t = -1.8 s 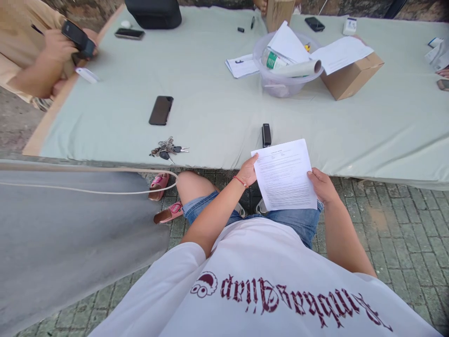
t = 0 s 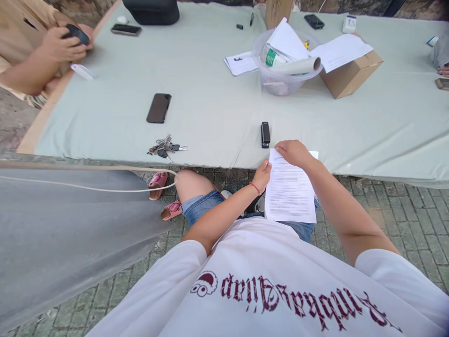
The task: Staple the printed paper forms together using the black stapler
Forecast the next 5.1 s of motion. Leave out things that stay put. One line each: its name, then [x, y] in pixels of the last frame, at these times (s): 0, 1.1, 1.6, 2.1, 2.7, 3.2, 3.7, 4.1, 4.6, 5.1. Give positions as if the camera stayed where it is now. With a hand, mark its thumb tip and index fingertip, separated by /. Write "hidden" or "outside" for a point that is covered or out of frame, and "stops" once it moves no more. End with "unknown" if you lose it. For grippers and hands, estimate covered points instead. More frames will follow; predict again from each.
stack of printed paper forms: [291, 186] [285, 181] [286, 176] [285, 177] [285, 178] [277, 180] [269, 181] [267, 187] [271, 181] [270, 180]
left hand: [276, 162]/[275, 165] [268, 168]/[269, 172] [270, 175]/[269, 179] [269, 175]/[265, 180] [268, 177]/[265, 181] [262, 179]/[261, 183] [254, 182]/[252, 185] [249, 184]/[247, 188] [254, 178]/[251, 181] [252, 188]/[256, 192]
right hand: [278, 148]/[274, 152] [271, 147]/[273, 148] [275, 142]/[276, 144] [258, 119]/[261, 113] [258, 123]/[258, 120] [298, 128]/[296, 123] [293, 184]/[291, 186] [284, 193]/[284, 193] [286, 186]/[287, 185] [287, 185]/[286, 184]

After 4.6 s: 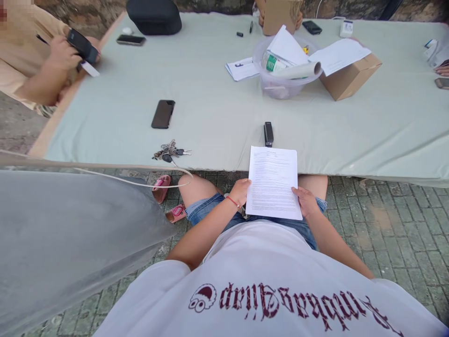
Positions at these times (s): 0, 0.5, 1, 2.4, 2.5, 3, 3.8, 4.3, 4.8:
stack of printed paper forms: [274, 183] [273, 182] [276, 180] [282, 181] [282, 181] [291, 181] [286, 180] [277, 181] [276, 180]
left hand: [257, 181]/[254, 183] [256, 191]/[260, 194] [253, 191]/[260, 191] [256, 191]/[260, 191] [255, 191]/[258, 190] [253, 189]/[257, 190] [253, 191]/[257, 190] [255, 192]/[257, 188] [253, 189]/[255, 188]
right hand: [290, 188]/[290, 187] [290, 187]/[289, 186] [291, 191]/[290, 188] [296, 195]/[296, 188] [297, 194]/[298, 186] [309, 192]/[309, 186] [309, 189]/[309, 185] unknown

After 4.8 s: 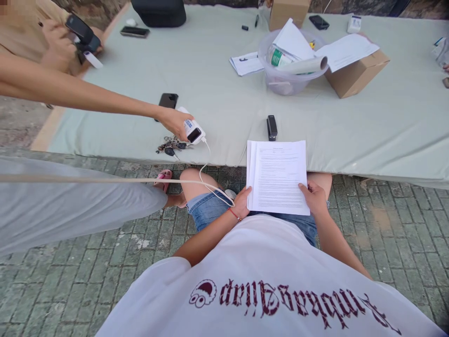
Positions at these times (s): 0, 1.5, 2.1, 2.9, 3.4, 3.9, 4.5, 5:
stack of printed paper forms: [278, 177] [317, 124] [297, 132] [302, 149] [292, 180] [290, 178] stops
left hand: [254, 186]/[256, 185] [276, 161]/[270, 153] [270, 151]/[265, 139] [273, 163]/[272, 159] [269, 166]/[273, 168] [264, 153]/[268, 155] [266, 160]/[268, 162] [265, 157]/[266, 160]
right hand: [300, 184]/[300, 185] [311, 155]/[313, 145] [297, 157]/[300, 141] [303, 163]/[303, 153] [311, 181]/[306, 179] stops

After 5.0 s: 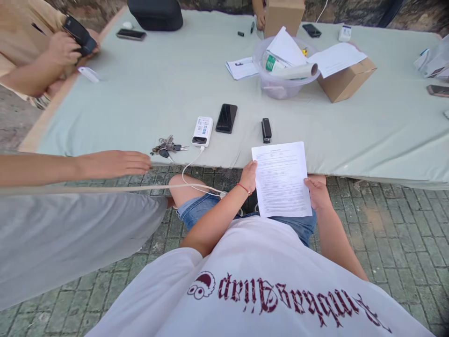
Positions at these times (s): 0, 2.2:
stack of printed paper forms: [282, 180] [287, 170]
left hand: [260, 159]/[261, 162] [263, 142]/[259, 143]
right hand: [303, 179]/[300, 180] [306, 166]/[304, 167]

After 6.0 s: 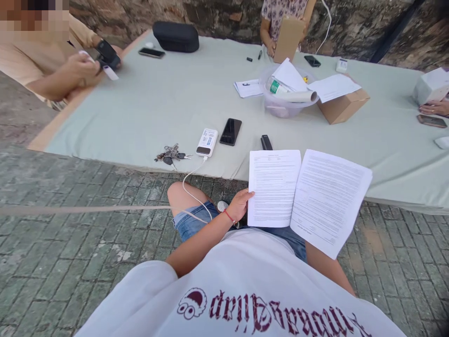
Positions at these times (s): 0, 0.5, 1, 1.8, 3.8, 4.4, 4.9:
stack of printed paper forms: [303, 195] [302, 197] [284, 195] [274, 192] [273, 195] [277, 196] [272, 194]
left hand: [257, 192]/[260, 191] [257, 197]/[249, 181] [254, 188]/[263, 197] [253, 194]/[258, 196] [248, 196]/[247, 192] [250, 195]/[253, 195] [250, 193]/[252, 191]

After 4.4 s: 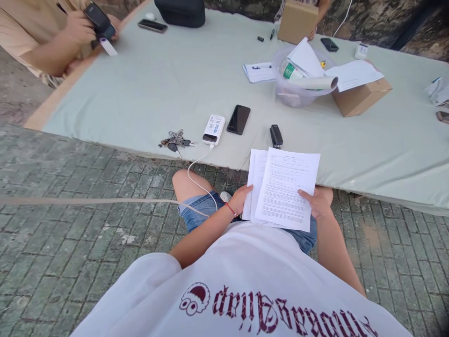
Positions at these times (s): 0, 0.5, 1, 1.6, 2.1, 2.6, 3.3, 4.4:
stack of printed paper forms: [283, 189] [278, 186] [275, 186] [271, 186] [270, 186] [288, 168] [288, 150] [285, 184]
left hand: [256, 186]/[259, 186] [256, 184]/[258, 183] [254, 182]/[255, 183] [254, 182]/[257, 182] [255, 183]/[258, 185] [267, 180]/[264, 182] [272, 152]/[269, 147] [265, 158]/[264, 163]
right hand: [299, 190]/[300, 185] [291, 186]/[292, 182] [298, 181]/[297, 183] [290, 181]/[290, 182] [289, 183]/[288, 188] [291, 186]/[290, 175] [290, 163]/[296, 150] unknown

